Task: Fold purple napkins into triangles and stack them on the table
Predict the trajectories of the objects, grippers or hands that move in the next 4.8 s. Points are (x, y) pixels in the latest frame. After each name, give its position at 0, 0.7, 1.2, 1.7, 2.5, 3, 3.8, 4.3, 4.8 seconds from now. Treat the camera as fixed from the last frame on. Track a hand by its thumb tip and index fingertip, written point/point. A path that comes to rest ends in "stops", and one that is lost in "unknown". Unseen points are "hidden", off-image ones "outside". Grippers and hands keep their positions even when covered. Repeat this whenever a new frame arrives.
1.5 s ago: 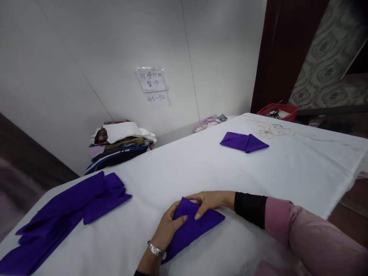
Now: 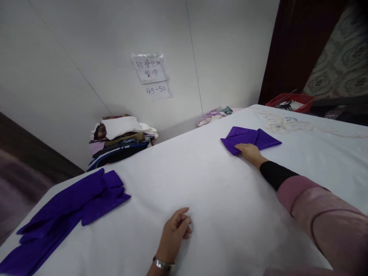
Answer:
purple cloth napkin: (233, 145) (236, 147) (236, 149) (236, 149) (236, 149) (236, 150) (240, 153) (239, 149) (238, 148)
left hand: (191, 218)/(190, 211) (191, 218)/(189, 210) (191, 218)/(189, 211) (191, 218)/(190, 210) (191, 218)/(189, 211) (191, 218)/(190, 210) (114, 247)/(115, 237) (134, 240)/(133, 232) (135, 240)/(134, 233)
right hand: (242, 152)/(234, 148) (245, 153)/(240, 150) (243, 156)/(242, 152) (244, 155)/(244, 151) (248, 154)/(243, 152) (244, 158)/(238, 153) (192, 211)/(185, 210) (260, 151)/(256, 149) (257, 152)/(254, 153)

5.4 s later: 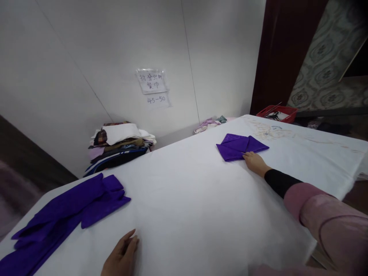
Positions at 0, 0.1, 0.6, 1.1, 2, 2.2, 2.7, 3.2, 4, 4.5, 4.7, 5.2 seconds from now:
purple cloth napkin: (104, 208) (104, 208) (104, 208) (104, 208) (111, 214) (111, 219) (178, 246) (181, 244) (173, 262) outside (190, 275) outside
left hand: (135, 238)/(134, 233) (136, 239)/(135, 232) (131, 238)/(131, 232) (106, 234)/(105, 226) (104, 228)/(85, 230) (104, 234)/(83, 237) (185, 255)/(185, 241) (156, 263)/(152, 251) outside outside/(172, 267) outside outside/(190, 267)
right hand: (246, 158)/(244, 159) (246, 159)/(244, 158) (195, 198)/(187, 193) (173, 250)/(165, 246) (173, 251)/(165, 248) (172, 248)/(164, 243) (183, 195)/(175, 195) (191, 225)/(183, 217) (194, 237)/(185, 236) (215, 274)/outside outside (203, 270)/(201, 273)

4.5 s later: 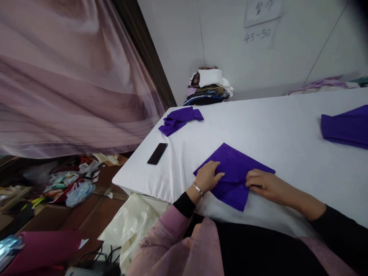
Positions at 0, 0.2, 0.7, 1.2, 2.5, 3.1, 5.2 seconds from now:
purple cloth napkin: (233, 175) (234, 175) (237, 179) (244, 168) (246, 163) (241, 163) (277, 70)
left hand: (224, 174)/(223, 166) (224, 176)/(223, 173) (239, 184)/(238, 169) (212, 149)/(213, 149) (241, 179)/(240, 187) (206, 140)/(207, 144) (185, 87)/(187, 83)
right hand: (251, 187)/(245, 190) (254, 193)/(238, 190) (246, 176)/(242, 179) (271, 142)/(271, 140) (289, 143)/(293, 140) (284, 143)/(293, 134) outside

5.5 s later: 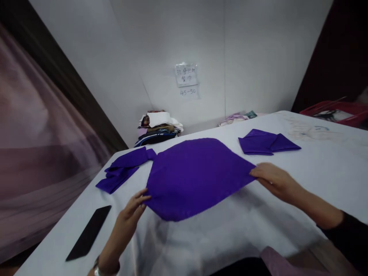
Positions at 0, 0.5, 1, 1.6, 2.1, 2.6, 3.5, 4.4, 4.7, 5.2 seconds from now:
purple cloth napkin: (197, 175) (197, 205) (204, 181) (205, 175) (205, 175) (202, 175) (200, 175) (199, 174) (196, 174) (202, 179)
left hand: (146, 203)/(151, 198) (149, 234)/(152, 228) (148, 206)/(151, 194) (165, 182)/(163, 177) (160, 176)/(162, 181) (158, 187)/(158, 189) (155, 198)/(155, 197) (155, 198)/(155, 198) (155, 199)/(156, 197) (159, 203)/(159, 199)
right hand: (259, 178)/(251, 176) (264, 205)/(255, 205) (234, 161)/(233, 162) (227, 156)/(228, 151) (232, 161)/(234, 154) unknown

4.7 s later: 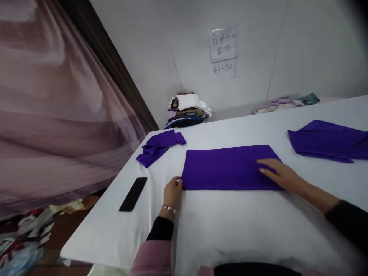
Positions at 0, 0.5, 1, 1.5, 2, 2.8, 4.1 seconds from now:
purple cloth napkin: (230, 168) (236, 175) (249, 187) (247, 183) (247, 183) (241, 177) (232, 176)
left hand: (181, 180)/(182, 178) (185, 186)/(185, 181) (226, 202)/(223, 186) (234, 205)/(224, 185) (220, 172)/(211, 163) (189, 163)/(186, 162) (211, 171)/(205, 162)
right hand: (263, 169)/(256, 161) (294, 185)/(279, 180) (233, 213)/(224, 189) (311, 202)/(308, 182) (229, 178)/(226, 164) (263, 155)/(264, 148) (227, 171)/(224, 159)

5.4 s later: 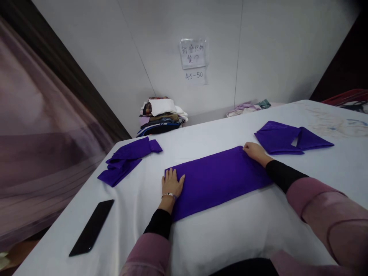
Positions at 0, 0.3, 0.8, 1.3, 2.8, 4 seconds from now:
left hand: (183, 175)/(175, 170) (183, 175)/(175, 169) (200, 173)/(191, 166) (199, 172)/(191, 165) (186, 201)/(174, 190) (195, 170)/(185, 164)
right hand: (244, 148)/(244, 149) (239, 150)/(239, 147) (207, 173)/(204, 162) (226, 181)/(221, 168) (242, 194)/(236, 175) (207, 173)/(205, 161)

